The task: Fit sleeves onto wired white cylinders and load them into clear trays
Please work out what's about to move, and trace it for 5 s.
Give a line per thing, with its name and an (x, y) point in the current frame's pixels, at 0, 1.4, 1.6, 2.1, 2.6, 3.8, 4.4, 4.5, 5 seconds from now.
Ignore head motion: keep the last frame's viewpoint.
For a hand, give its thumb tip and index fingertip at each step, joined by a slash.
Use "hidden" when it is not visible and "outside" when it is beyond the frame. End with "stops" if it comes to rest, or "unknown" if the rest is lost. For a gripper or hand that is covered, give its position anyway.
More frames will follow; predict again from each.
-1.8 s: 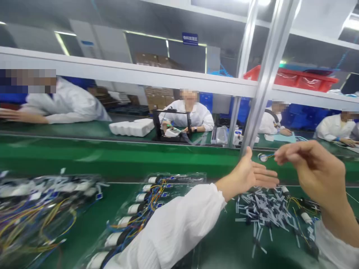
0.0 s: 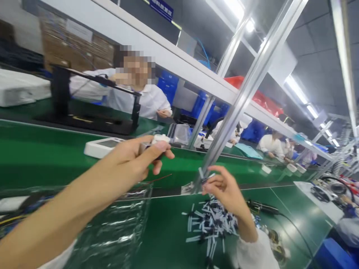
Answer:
wired white cylinder: (160, 142) (182, 173) (181, 175) (183, 175) (182, 178) (198, 176) (201, 177) (199, 177) (201, 179)
branched translucent sleeve with black joint: (203, 178) (198, 172) (198, 171) (199, 173) (198, 169) (207, 160) (202, 160) (199, 160) (200, 163)
left hand: (173, 139)/(170, 157) (188, 151)/(178, 181) (186, 152)/(177, 181) (183, 155)/(178, 180) (182, 159)/(172, 183) (186, 153)/(177, 167) (183, 161)/(177, 163) (182, 161)/(176, 163) (182, 164)/(186, 163)
right hand: (204, 185)/(206, 171) (187, 176)/(185, 172) (188, 173)/(187, 173) (189, 173)/(188, 176) (188, 173)/(184, 179) (207, 155)/(207, 155) (198, 157)/(197, 158) (197, 158)/(196, 158) (195, 163)/(193, 164)

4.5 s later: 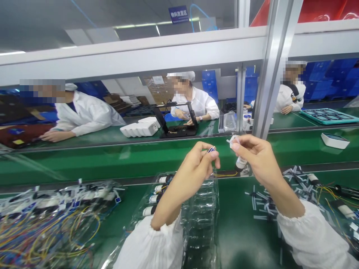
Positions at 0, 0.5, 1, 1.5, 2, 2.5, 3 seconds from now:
wired white cylinder: (241, 163) (240, 167) (236, 170) (232, 173) (238, 174) (244, 174) (230, 199)
branched translucent sleeve with black joint: (235, 145) (234, 150) (239, 153) (234, 154) (232, 153) (250, 161) (243, 187)
left hand: (219, 149)/(217, 151) (217, 153)/(222, 151) (225, 156)/(226, 159) (219, 157)/(224, 160) (213, 160)/(226, 161) (231, 173)/(234, 160) (180, 185)/(178, 190)
right hand: (231, 144)/(232, 144) (226, 151)/(228, 152) (231, 151)/(231, 158) (230, 151)/(229, 158) (232, 151)/(227, 157) (237, 149)/(242, 154) (232, 185)/(237, 185)

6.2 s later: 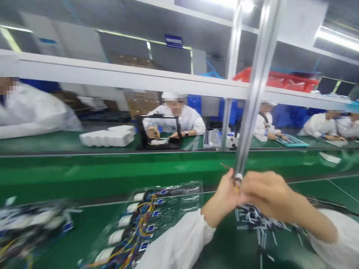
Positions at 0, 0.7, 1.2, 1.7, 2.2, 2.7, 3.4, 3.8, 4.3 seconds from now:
wired white cylinder: (238, 179) (221, 169) (212, 164) (210, 169) (213, 167) (218, 163) (217, 162) (218, 163) (219, 164)
branched translucent sleeve with black joint: hidden (237, 208) (237, 167) (224, 163) (233, 166) (232, 160) (235, 161) stops
right hand: (238, 191)/(240, 201) (243, 224)/(240, 229) (239, 154)/(240, 158) (225, 166)/(226, 156) (230, 171)/(237, 167) (225, 162)/(234, 142) (223, 166)/(225, 162) (219, 163)/(223, 164) (221, 161)/(224, 166)

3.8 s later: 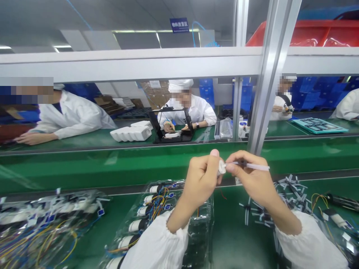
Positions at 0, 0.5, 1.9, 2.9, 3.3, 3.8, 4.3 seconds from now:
wired white cylinder: (222, 167) (223, 169) (224, 171) (243, 170) (244, 173) (241, 179) (246, 179)
branched translucent sleeve with black joint: (242, 164) (244, 165) (243, 166) (248, 154) (245, 158) (239, 160) (243, 157)
left hand: (223, 150)/(221, 182) (224, 152)/(222, 184) (221, 155)/(219, 181) (230, 157)/(226, 150) (229, 153)/(227, 148) (232, 158)/(228, 157) (231, 158)/(228, 157)
right hand: (223, 167)/(228, 168) (224, 166)/(229, 171) (225, 172)/(228, 169) (245, 147)/(250, 146) (240, 154)/(245, 154) (232, 164)/(236, 160) (232, 159)/(234, 157)

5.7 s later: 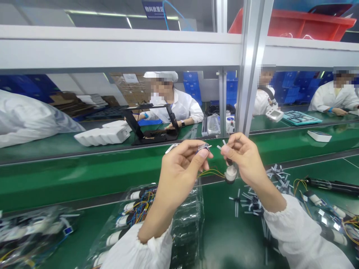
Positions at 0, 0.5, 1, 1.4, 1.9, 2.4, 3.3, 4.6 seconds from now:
wired white cylinder: (231, 173) (227, 174) (228, 174) (226, 174) (223, 176) (221, 175) (231, 172) outside
left hand: (212, 148)/(207, 148) (208, 149)/(205, 147) (215, 154)/(214, 153) (216, 154)/(215, 154) (213, 158)/(216, 159) (206, 160)/(213, 161) (211, 157)/(218, 157) outside
right hand: (218, 150)/(227, 145) (215, 153)/(222, 146) (216, 151)/(218, 153) (216, 150)/(219, 155) (217, 152)/(218, 161) (217, 153)/(217, 161) (213, 160)/(220, 159) (196, 267)/(197, 260)

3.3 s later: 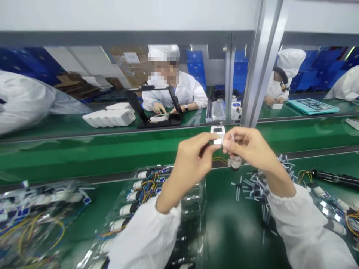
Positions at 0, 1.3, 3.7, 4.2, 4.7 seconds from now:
wired white cylinder: (236, 161) (184, 261) hidden hidden hidden
wired white cylinder: hidden hidden (321, 211) (319, 174) (306, 159)
left hand: (215, 144)/(222, 145) (113, 254)/(127, 247) unknown
right hand: (216, 147)/(224, 146) (197, 243)/(199, 237) (327, 160)/(324, 160) (350, 123)/(355, 124) (327, 104)/(332, 106)

